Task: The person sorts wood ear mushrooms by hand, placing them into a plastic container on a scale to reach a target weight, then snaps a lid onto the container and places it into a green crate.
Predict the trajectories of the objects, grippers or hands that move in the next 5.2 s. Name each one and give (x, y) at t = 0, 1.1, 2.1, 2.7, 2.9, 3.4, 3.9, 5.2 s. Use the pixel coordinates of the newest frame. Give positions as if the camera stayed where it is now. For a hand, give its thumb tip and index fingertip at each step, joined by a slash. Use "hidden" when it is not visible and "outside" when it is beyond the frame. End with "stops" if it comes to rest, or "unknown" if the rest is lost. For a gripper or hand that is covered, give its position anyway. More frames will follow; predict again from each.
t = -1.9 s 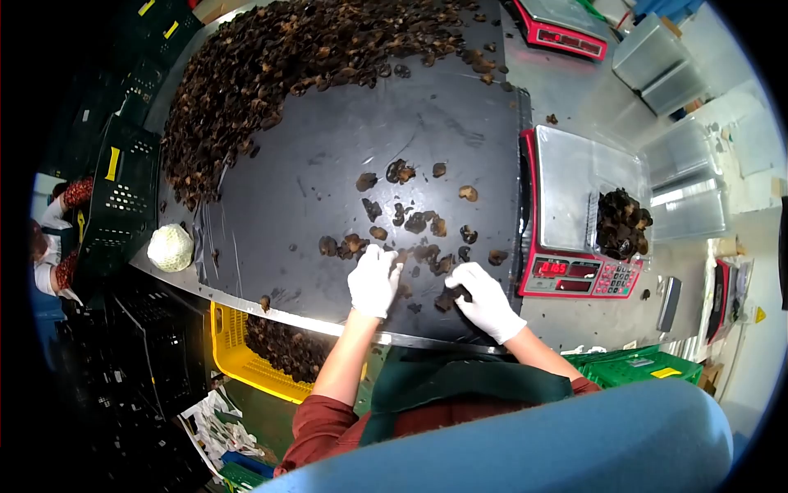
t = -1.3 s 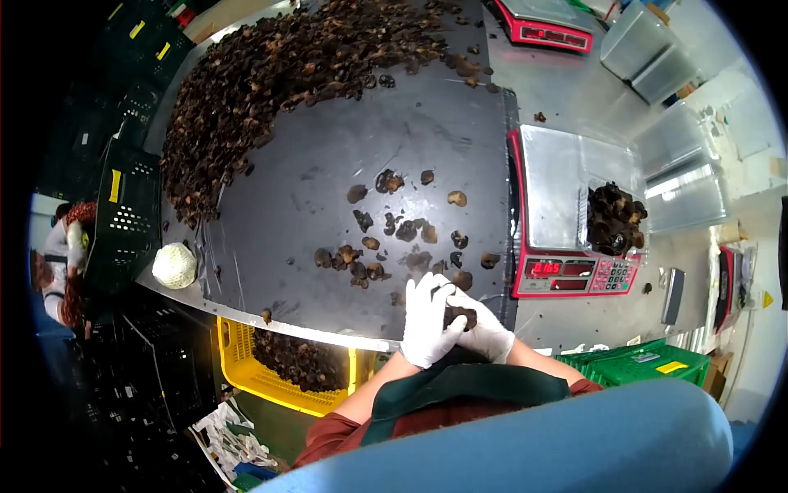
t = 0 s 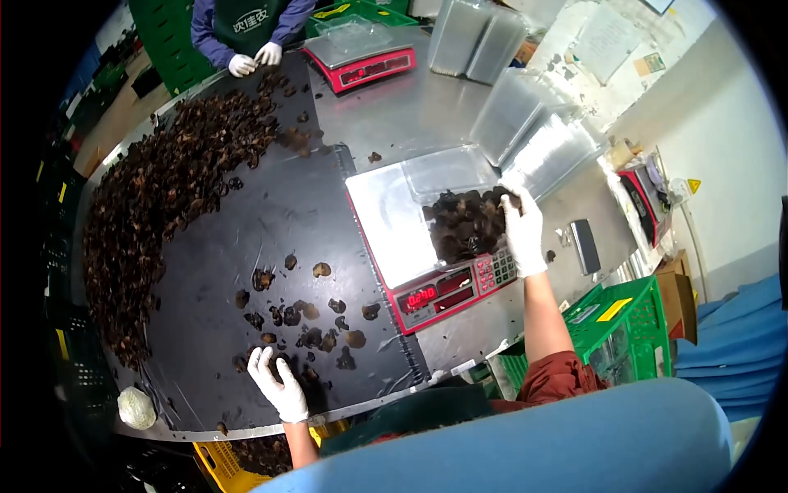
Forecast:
clear plastic clamshell container: (465, 219) (465, 219) (465, 219) (465, 219) (465, 219) (456, 225) (445, 235) (562, 354)
dark wood ear mushroom piece: hidden hidden hidden (496, 211) (404, 243) hidden hidden hidden
left hand: (279, 362)/(268, 351) (317, 359)/(295, 330) (304, 352)/(289, 325) (432, 281)/(417, 253) (428, 289)/(413, 261) (431, 275)/(421, 261) (416, 274)/(415, 266) (503, 393)/(518, 369)
right hand: (503, 198)/(501, 184) (443, 252)/(447, 233) (483, 209)/(479, 202) (485, 221)/(487, 209) (457, 226)/(449, 202) (493, 156)/(486, 150) (509, 244)/(501, 240) (620, 383)/(620, 362)

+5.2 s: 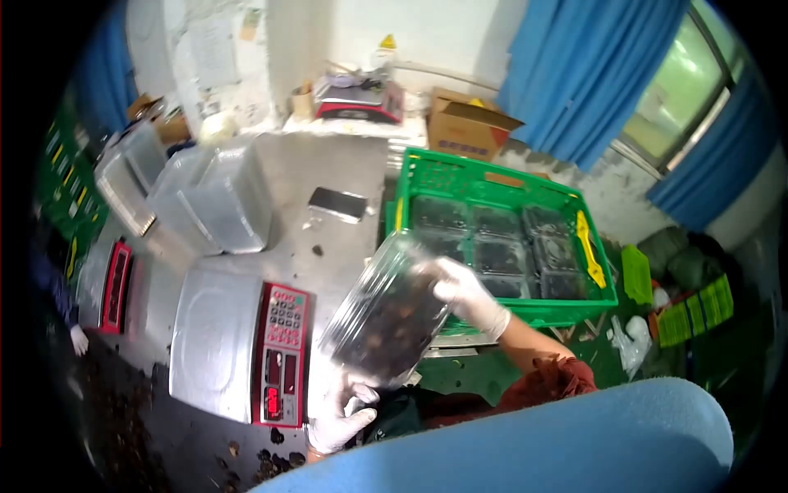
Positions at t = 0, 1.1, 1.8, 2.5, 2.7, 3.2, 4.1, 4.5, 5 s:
clear plastic clamshell container: hidden (236, 193) (246, 160) (225, 337) stops
handful of wood ear mushrooms: hidden hidden hidden hidden hidden (257, 441) (235, 438) (235, 452) (276, 478)
left hand: (367, 405)/(354, 378) (287, 431)/(276, 421) (293, 458)/(283, 452) outside outside outside outside outside outside
right hand: (434, 289)/(419, 270) (252, 175)/(242, 165) (228, 150)/(222, 143) (252, 391)/(237, 390) (264, 461)/(256, 459) (249, 467)/(247, 463) (216, 455)/(213, 456) (213, 468)/(221, 470) outside

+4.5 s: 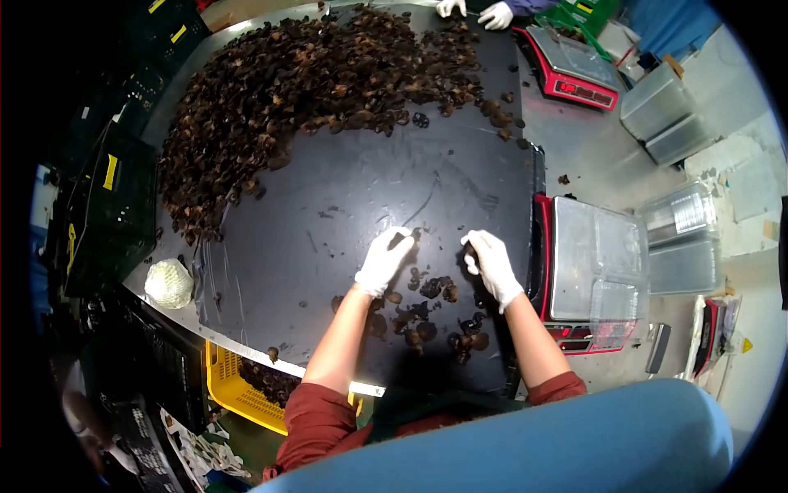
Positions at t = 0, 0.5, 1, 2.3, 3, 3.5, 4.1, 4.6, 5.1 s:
handful of wood ear mushrooms: (470, 255) (463, 320) (472, 344) (621, 294) stops
handful of wood ear mushrooms: hidden hidden hidden (448, 328) (460, 317) (469, 319) (457, 339) (448, 354) (461, 346)
left hand: (409, 238)/(409, 237) (402, 298)/(410, 292) (470, 358)/(469, 321) (360, 316)/(357, 307) (360, 324)/(359, 324) (326, 313)/(330, 303) (350, 294)/(349, 287) (381, 327)/(373, 311) (408, 328)/(410, 325)
right hand: (467, 235)/(464, 245) (459, 304)/(449, 300) (480, 332)/(466, 324) (456, 329)/(452, 318) (456, 327)/(458, 316) (467, 332)/(469, 313) (389, 306)/(389, 294) (441, 359)/(440, 349) (468, 335)/(451, 341)

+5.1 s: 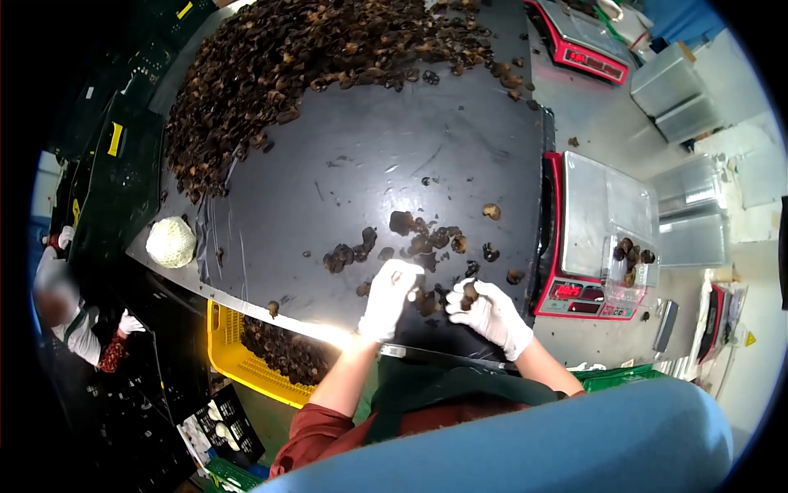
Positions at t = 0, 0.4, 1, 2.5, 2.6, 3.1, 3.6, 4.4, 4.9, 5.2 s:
handful of wood ear mushrooms: (469, 296) (472, 300) (628, 256) hidden hidden hidden hidden hidden hidden hidden
handful of wood ear mushrooms: (350, 253) (350, 253) (350, 253) (323, 285) (327, 287) (408, 313) (602, 277) hidden hidden hidden
handful of wood ear mushrooms: hidden hidden hidden hidden hidden hidden (430, 301) (422, 296) (450, 287) (425, 301)
left hand: (415, 275)/(417, 272) (434, 299)/(432, 273) (337, 259)/(331, 244) (303, 267)/(330, 260) (303, 271)/(332, 263) (389, 292)/(398, 285) (238, 314)/(240, 310) (406, 297)/(407, 287) (397, 297)/(394, 286) (405, 307)/(407, 288)
right hand: (477, 284)/(459, 289) (479, 297)/(466, 292) (622, 265)/(629, 244) (402, 247)/(397, 238) (398, 254)/(391, 250) (413, 291)/(395, 286) (607, 272)/(601, 260) (433, 299)/(430, 286) (464, 280)/(454, 264) (452, 298)/(439, 279)

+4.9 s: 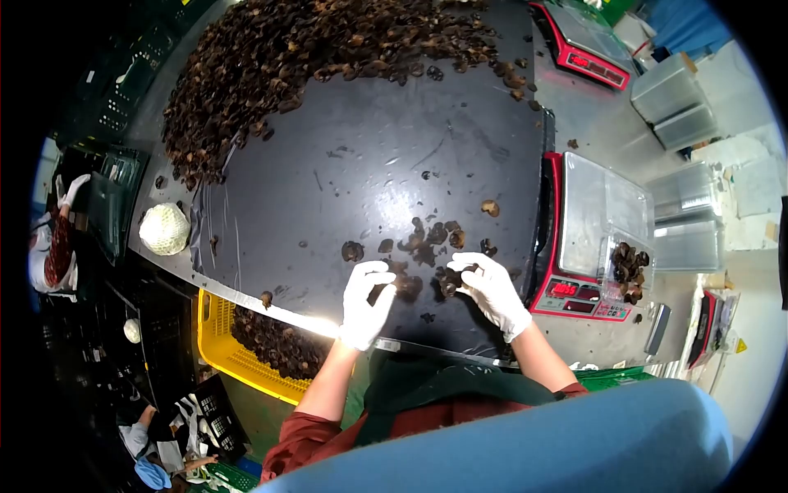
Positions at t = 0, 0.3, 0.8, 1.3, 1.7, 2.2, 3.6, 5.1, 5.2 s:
handful of wood ear mushrooms: (449, 280) (425, 293) (415, 293) (429, 298) (414, 303) (396, 308) (640, 275) hidden hidden
bunch of wood ear mushroom scraps: (431, 239) (431, 239) (431, 239) (431, 239) (431, 239) (431, 239) (431, 239) (260, 341) hidden
left hand: (395, 290)/(392, 278) (403, 299)/(406, 281) (336, 290)/(338, 291) (369, 293)/(367, 279) (351, 305)/(347, 296) (356, 298)/(353, 294) (380, 237)/(367, 212) (309, 366)/(289, 348) (344, 367)/(324, 348)
right hand: (463, 274)/(453, 258) (451, 291)/(439, 272) (414, 297)/(414, 283) (423, 294)/(416, 280) (380, 319)/(380, 306) (394, 303)/(383, 298) (620, 276)/(635, 260) (435, 181)/(446, 159) (389, 203)/(393, 180)

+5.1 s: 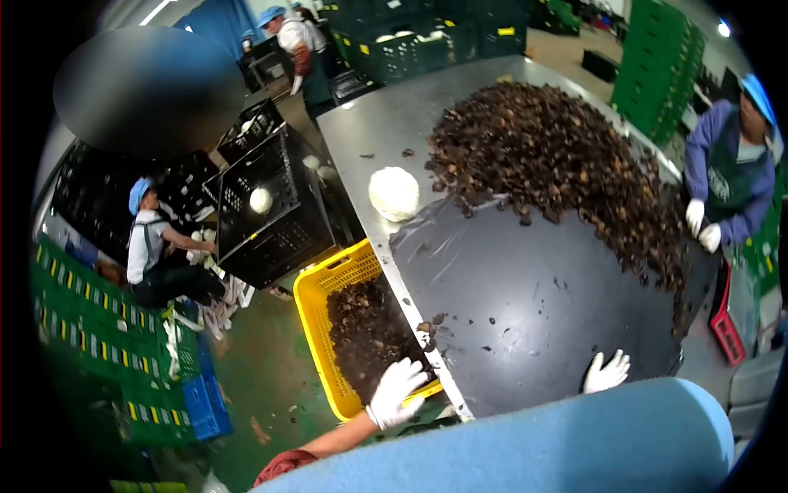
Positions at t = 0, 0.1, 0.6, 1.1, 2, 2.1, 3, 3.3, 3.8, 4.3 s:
left hand: (422, 398)/(426, 376) (446, 421)/(450, 399) (470, 378)/(472, 351) (421, 338)/(410, 315) (411, 350)/(398, 327) (482, 365)/(483, 341) (521, 370)/(519, 343) (462, 366)/(451, 349) (469, 376)/(457, 347) (477, 266)/(459, 241)
right hand: (595, 356)/(613, 348) (563, 347)/(578, 335) (548, 315)/(556, 299) (403, 361)/(404, 349) (457, 392)/(456, 377) (499, 397)/(501, 382) (520, 420)/(527, 403) (520, 425)/(524, 409) (521, 425)/(525, 409) (522, 405)/(524, 396)

